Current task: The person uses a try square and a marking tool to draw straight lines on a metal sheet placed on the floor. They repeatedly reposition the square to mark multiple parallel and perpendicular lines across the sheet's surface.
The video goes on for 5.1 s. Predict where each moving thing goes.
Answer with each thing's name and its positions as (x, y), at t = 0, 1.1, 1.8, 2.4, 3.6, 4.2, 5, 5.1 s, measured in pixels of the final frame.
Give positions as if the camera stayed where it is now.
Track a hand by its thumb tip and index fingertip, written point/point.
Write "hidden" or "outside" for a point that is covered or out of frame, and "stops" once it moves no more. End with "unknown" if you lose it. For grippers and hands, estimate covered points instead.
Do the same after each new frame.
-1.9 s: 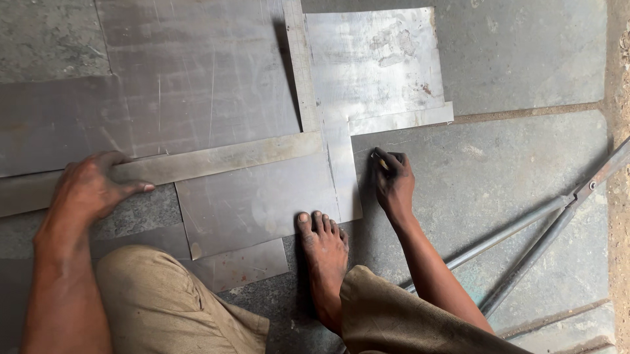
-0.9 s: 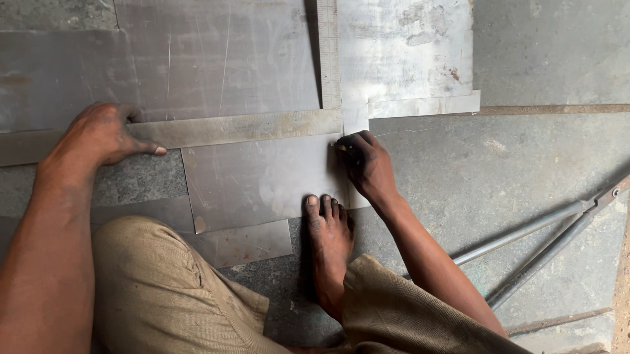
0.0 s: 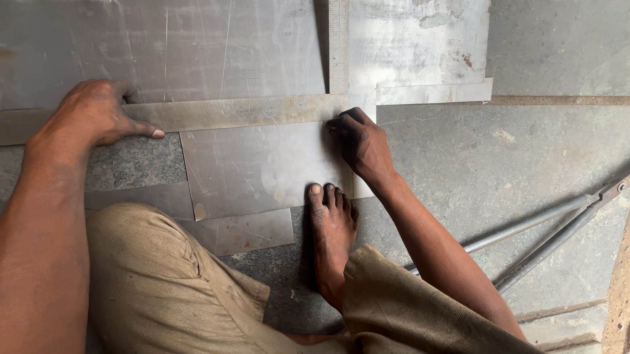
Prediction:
steel try square: (236, 112) (235, 112) (241, 105) stops
small yellowish marking tool: (332, 130) (327, 131) (385, 137) (367, 136) (344, 119) (352, 121) (350, 149) (349, 150)
left hand: (157, 138)/(124, 102) (159, 139)/(133, 102) (168, 132)/(138, 92) (169, 131)/(143, 89) (171, 131)/(145, 95) (172, 128)/(147, 93) stops
right hand: (341, 129)/(330, 126) (333, 134)/(323, 125) (378, 138)/(382, 129) (369, 145)/(366, 132) (354, 120)/(347, 119) (351, 125)/(348, 117) (351, 157)/(344, 138) (349, 163)/(344, 142)

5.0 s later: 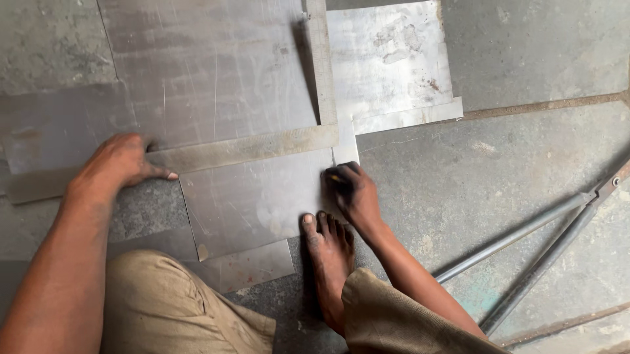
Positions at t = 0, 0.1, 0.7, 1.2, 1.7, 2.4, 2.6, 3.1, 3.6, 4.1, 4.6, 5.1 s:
steel try square: (236, 150) (236, 149) (234, 148) (235, 148) (234, 148) (222, 154) stops
small yellowish marking tool: (335, 177) (333, 178) (332, 179) (333, 178) (330, 153) (342, 169) (345, 174) (332, 168) (305, 160) (314, 181) (299, 164) (297, 159)
left hand: (173, 181)/(153, 150) (172, 179)/(150, 147) (172, 179)/(152, 144) (170, 178)/(152, 146) (169, 179)/(152, 144) (147, 187)/(127, 155) (143, 188)/(122, 155) (148, 191)/(124, 162) (149, 188)/(127, 160) (151, 190)/(133, 152) (150, 188)/(131, 156) (151, 189)/(130, 157)
right hand: (337, 185)/(327, 168) (335, 190)/(328, 172) (331, 190)/(327, 172) (335, 187)/(327, 173) (329, 155)/(326, 152) (342, 174)/(342, 165) (343, 180)/(340, 167) (336, 174)/(330, 162) (308, 162)/(303, 156) (316, 185)/(316, 188) (301, 166)/(296, 159) (302, 160)/(304, 162)

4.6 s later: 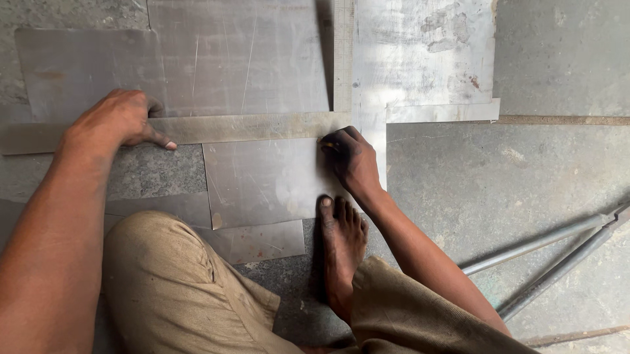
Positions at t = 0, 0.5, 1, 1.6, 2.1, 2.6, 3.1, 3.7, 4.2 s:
steel try square: (246, 127) (245, 127) (254, 119) (253, 122) (256, 122) (255, 122) (257, 120) (244, 123) (230, 130)
small yellowish marking tool: (328, 146) (325, 140) (357, 165) (349, 141) (343, 135) (341, 136) (350, 139) (352, 166) (347, 165)
left hand: (172, 151)/(154, 115) (172, 152)/(153, 116) (178, 145)/(158, 106) (177, 143)/(158, 103) (179, 142)/(163, 106) (183, 144)/(165, 105) (183, 141)/(168, 104) (170, 148)/(153, 107) (152, 155)/(130, 120)
right hand: (329, 148)/(325, 140) (330, 143)/(331, 145) (356, 170)/(352, 159) (352, 145)/(349, 137) (349, 138)/(345, 136) (351, 136)/(346, 138) (349, 139)/(344, 133) (349, 167)/(344, 166) (347, 173)/(345, 158)

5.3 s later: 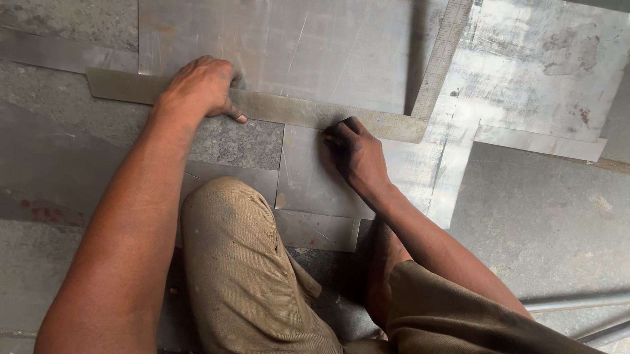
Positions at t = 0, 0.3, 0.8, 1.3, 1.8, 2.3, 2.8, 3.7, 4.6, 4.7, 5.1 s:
steel try square: (315, 114) (313, 115) (314, 112) (315, 112) (303, 112) (292, 113) stops
small yellowish marking tool: (328, 138) (324, 134) (327, 152) (313, 135) (327, 183) (395, 177) (385, 175) (375, 148) (368, 150) (370, 146) (369, 151)
left hand: (242, 123)/(235, 86) (243, 124)/(233, 86) (243, 124)/(236, 85) (244, 123)/(237, 83) (231, 124)/(227, 80) (214, 123)/(200, 83) (213, 126)/(198, 89) (220, 124)/(212, 83) stops
right hand: (331, 144)/(328, 133) (334, 153)/(328, 146) (329, 157)/(325, 147) (317, 138)/(312, 130) (335, 204)/(325, 188) (395, 184)/(393, 170) (392, 182)/(383, 169) (379, 155)/(374, 144) (370, 157)/(367, 145) (368, 154)/(367, 142) (373, 160)/(368, 160)

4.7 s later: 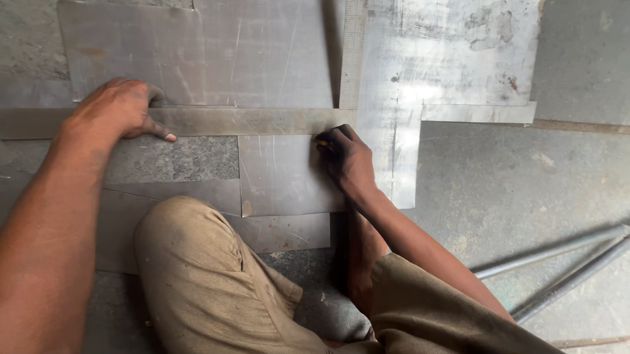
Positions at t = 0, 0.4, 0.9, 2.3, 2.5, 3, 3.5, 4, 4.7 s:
steel try square: (248, 121) (248, 123) (281, 34) (381, 2) (388, 14) (389, 16) (385, 8) (386, 9) (377, 14)
small yellowish marking tool: (322, 143) (325, 149) (426, 170) hidden hidden hidden hidden hidden hidden
left hand: (174, 145)/(162, 105) (174, 146)/(161, 106) (248, 106)/(207, 86) (393, 15)/outside stops
right hand: (322, 151)/(319, 140) (330, 157)/(326, 158) (426, 171)/(420, 165) (363, 185)/(392, 162) (364, 188)/(393, 165) (366, 187)/(393, 166) (366, 189)/(394, 167) (367, 189)/(393, 168) (424, 126)/(419, 107)

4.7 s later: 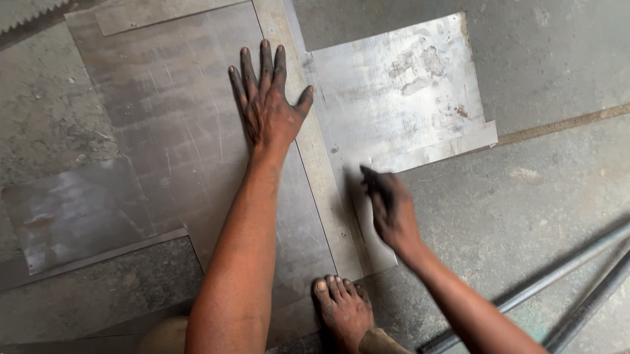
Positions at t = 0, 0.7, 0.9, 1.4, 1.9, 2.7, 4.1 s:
steel try square: (294, 93) (299, 86) (295, 97) (299, 105) (289, 108) (287, 104) (287, 98)
small yellowish marking tool: hidden hidden hidden (346, 240) (335, 244) (339, 245) (289, 18)
left hand: (311, 91)/(278, 48) (298, 104)/(286, 57) (300, 84)/(276, 47) (312, 103)/(274, 63) (298, 103)/(262, 64) (300, 107)/(266, 63) (291, 102)/(268, 64)
right hand: (373, 189)/(364, 169) (312, 21)/(309, 17) (371, 218)/(358, 206) (336, 264)/(355, 236) (319, 272)/(343, 238) (320, 270)/(342, 239) (299, 19)/(299, 21)

